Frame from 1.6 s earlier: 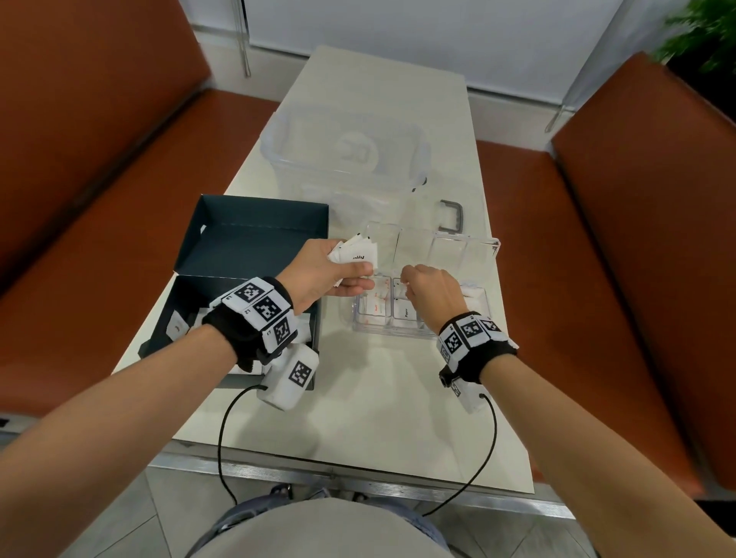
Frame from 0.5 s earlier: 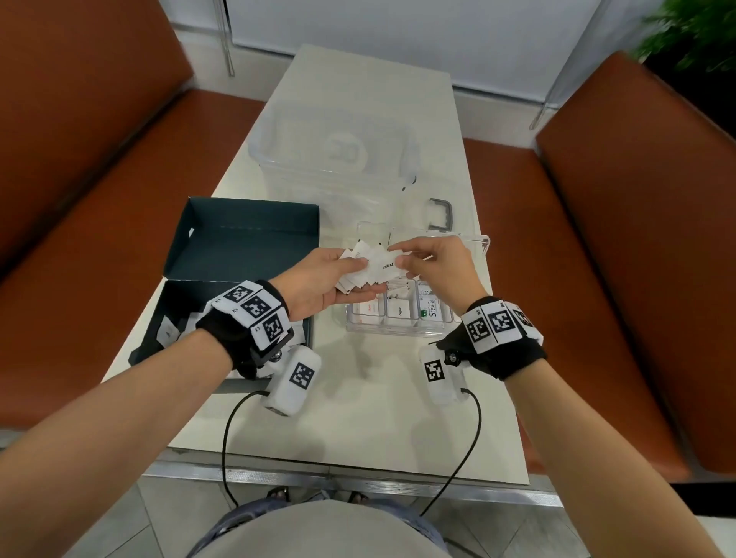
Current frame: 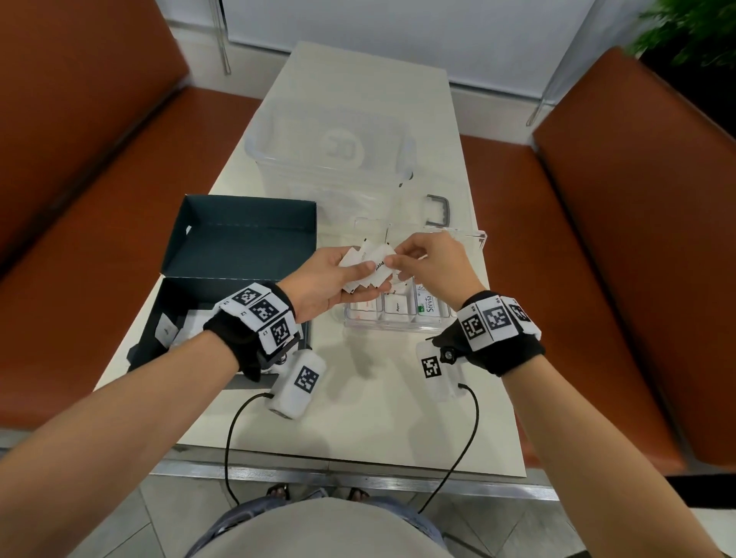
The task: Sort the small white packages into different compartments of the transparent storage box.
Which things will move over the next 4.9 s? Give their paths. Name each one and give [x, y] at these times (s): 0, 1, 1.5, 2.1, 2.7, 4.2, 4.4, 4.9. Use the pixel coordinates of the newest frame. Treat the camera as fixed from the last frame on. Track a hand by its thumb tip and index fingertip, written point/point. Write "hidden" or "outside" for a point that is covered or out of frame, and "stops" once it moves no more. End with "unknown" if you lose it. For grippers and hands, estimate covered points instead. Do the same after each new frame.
bunch of small white packets: [366, 265] [374, 275] [362, 275] [358, 272] [363, 278] [368, 277] [366, 279] [390, 265]
left hand: [375, 261]/[386, 260] [377, 249]/[394, 270] [361, 251]/[377, 273] [357, 244]/[374, 271] [356, 290]/[378, 277] [361, 261]/[377, 272] [362, 260]/[379, 271] [377, 255]/[384, 265]
right hand: [386, 257]/[393, 255] [398, 249]/[400, 248] [408, 284]/[403, 285] [403, 293]/[398, 292] [381, 255]/[381, 251] [387, 268]/[389, 263] [377, 269]/[381, 262] [398, 254]/[401, 252]

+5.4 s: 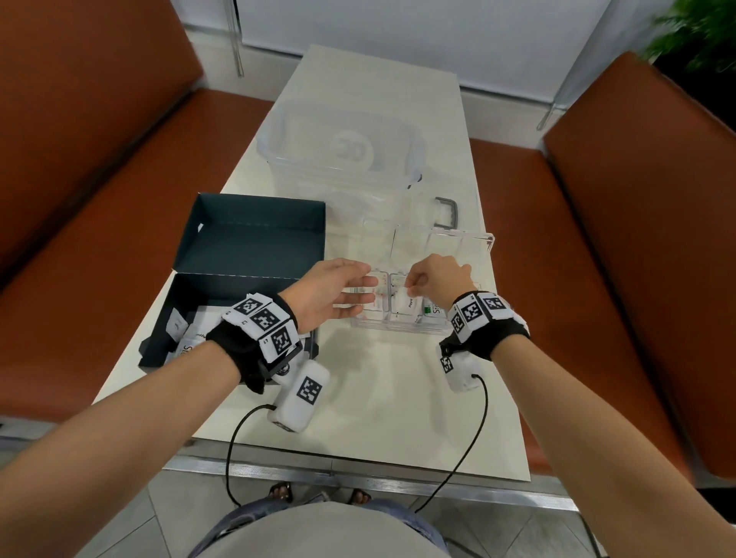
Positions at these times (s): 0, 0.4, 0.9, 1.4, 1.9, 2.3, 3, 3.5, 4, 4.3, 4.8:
bunch of small white packets: hidden hidden hidden hidden hidden [229, 346] [262, 289] [294, 233] [367, 254] [382, 250] [331, 248]
left hand: [368, 269]/[371, 269] [361, 269]/[363, 271] [346, 263]/[350, 266] [199, 261]/[207, 258] [164, 317]/[172, 287] [166, 320]/[170, 291] [168, 316]/[173, 287] [272, 179]/[327, 211] [383, 243]/[398, 237] [404, 247]/[404, 235] [352, 239]/[350, 238]
right hand: [410, 291]/[407, 287] [407, 291]/[404, 292] [415, 303]/[409, 309] [302, 277]/[301, 281] [255, 362]/[227, 326] [241, 360]/[224, 333] [261, 281]/[262, 267] [303, 222]/[303, 207] [377, 254]/[388, 232] [411, 246]/[412, 243] [399, 264]/[388, 261]

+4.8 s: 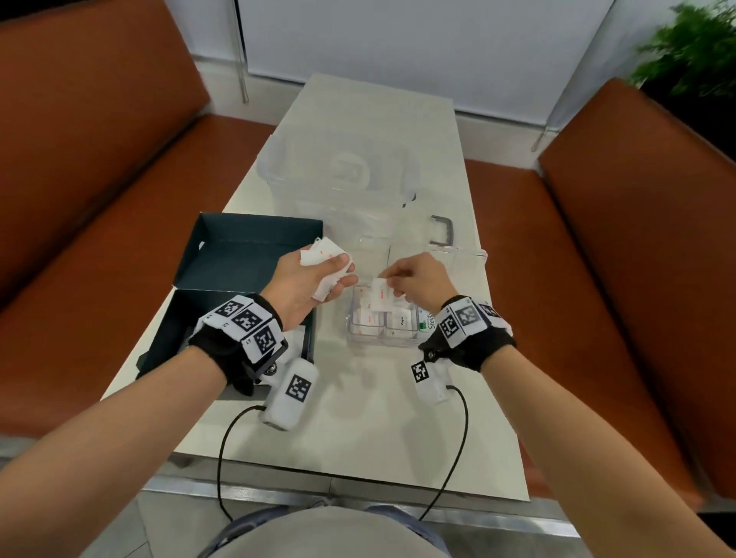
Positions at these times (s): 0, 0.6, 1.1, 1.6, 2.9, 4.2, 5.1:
bunch of small white packets: [327, 263] [308, 262] [313, 259] [324, 266] [329, 276] [327, 274] [305, 277]
small white packet with red print: [382, 295] [366, 309] [366, 310] [366, 311] [366, 311] hidden hidden
small white packet with red print: hidden hidden hidden hidden [369, 250] [356, 265] [365, 308]
left hand: [347, 256]/[345, 254] [328, 253]/[327, 253] [334, 250]/[332, 249] [330, 263]/[344, 258] [332, 273]/[341, 268] [356, 275]/[350, 261] [333, 283]/[326, 273]
right hand: [393, 280]/[383, 277] [383, 296]/[373, 298] [370, 319]/[364, 314] [372, 265]/[365, 267] [381, 257]/[377, 253] [363, 276]/[373, 269] [378, 293]/[370, 297]

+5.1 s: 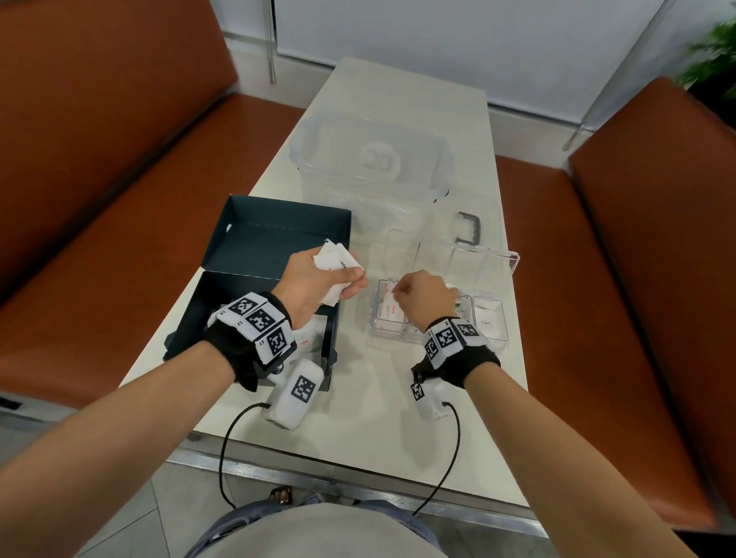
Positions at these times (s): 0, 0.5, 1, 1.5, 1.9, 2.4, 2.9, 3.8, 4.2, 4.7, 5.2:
bunch of small white packets: [335, 268] [348, 272] [361, 277] [353, 277] [351, 277] [349, 280] [376, 289] [372, 305] [375, 302] [398, 308] [430, 300]
small white packet with red print: hidden hidden [403, 258] [414, 276] [395, 304] [393, 310] hidden hidden hidden hidden hidden
small white packet with black print: hidden hidden hidden hidden hidden hidden [408, 285] [425, 313] [421, 315] hidden hidden
left hand: [362, 276]/[356, 265] [348, 235]/[367, 256] [365, 248]/[386, 260] [364, 268]/[365, 261] [361, 268]/[364, 262] [356, 256]/[364, 267] [395, 283]/[403, 271] [387, 292]/[399, 289] [383, 276]/[401, 284] [414, 307]/[421, 301] [464, 284]/[458, 275]
right hand: [403, 289]/[395, 292] [402, 265]/[397, 266] [381, 267]/[388, 253] [405, 254]/[406, 255] [402, 289]/[394, 290] [399, 286]/[394, 287] [400, 270]/[394, 252] [436, 300]/[431, 302] [434, 309]/[430, 310] [414, 275]/[410, 255] [492, 269]/[490, 263]

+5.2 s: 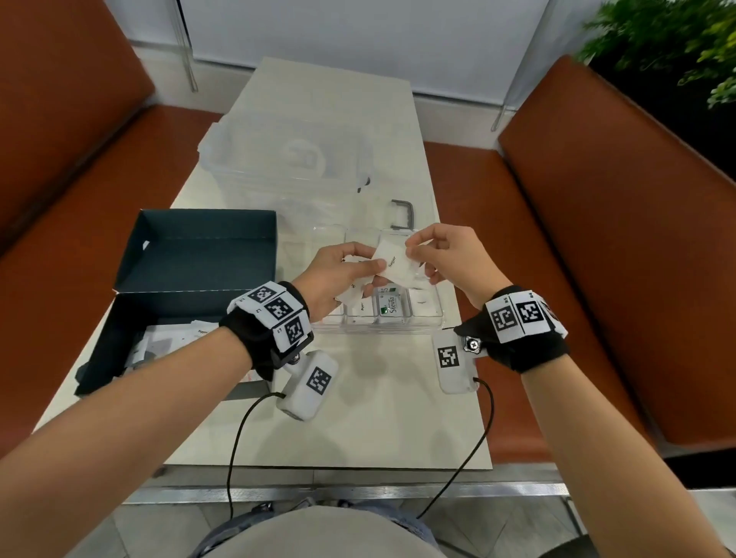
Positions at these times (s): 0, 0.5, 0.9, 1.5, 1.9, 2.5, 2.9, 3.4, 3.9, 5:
bunch of small white packets: [354, 288] [364, 287] [371, 287] [381, 287] [388, 275] [375, 262] hidden hidden hidden [351, 256]
small white packet: [396, 260] [438, 291] [423, 298] hidden hidden hidden hidden hidden hidden hidden
small white packet: hidden hidden hidden hidden hidden hidden [417, 254] [424, 295] [421, 302] hidden
left hand: [383, 267]/[379, 259] [399, 267]/[403, 268] [396, 278]/[400, 278] [374, 289]/[386, 259] [394, 278]/[388, 259] [375, 255]/[372, 257] [395, 237]/[392, 248] [374, 228]/[382, 249] [365, 224]/[379, 250] [352, 258]/[350, 260]
right hand: [409, 249]/[407, 244] [446, 277]/[449, 268] [426, 294]/[432, 295] [432, 306]/[420, 297] [406, 251]/[399, 254] [395, 271]/[398, 270] [425, 252]/[430, 241] [442, 298]/[436, 289] [434, 301]/[420, 299] [364, 267]/[364, 259]

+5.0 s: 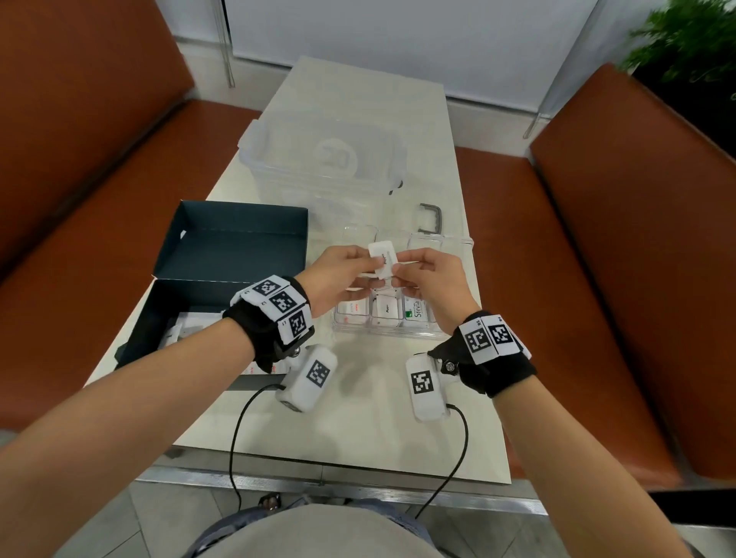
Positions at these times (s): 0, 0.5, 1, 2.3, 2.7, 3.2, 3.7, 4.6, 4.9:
bunch of small white packets: [383, 258] [392, 295] [384, 305] hidden hidden hidden hidden hidden hidden
bunch of white printed packets: hidden hidden hidden hidden hidden hidden [169, 342] [198, 282] [231, 255]
left hand: [384, 260]/[382, 262] [369, 284]/[372, 286] [357, 279]/[363, 279] [172, 297]/[169, 276] [152, 311]/[160, 303] [148, 307]/[157, 299] [150, 307]/[156, 299] [115, 261]/[125, 257] [216, 218]/[250, 240]
right hand: [395, 270]/[395, 262] [404, 283]/[399, 280] [398, 298]/[391, 292] [238, 320]/[233, 315] [179, 369]/[176, 340] [177, 359]/[177, 352] [172, 362]/[184, 354] [190, 299]/[194, 288] [223, 262]/[227, 265]

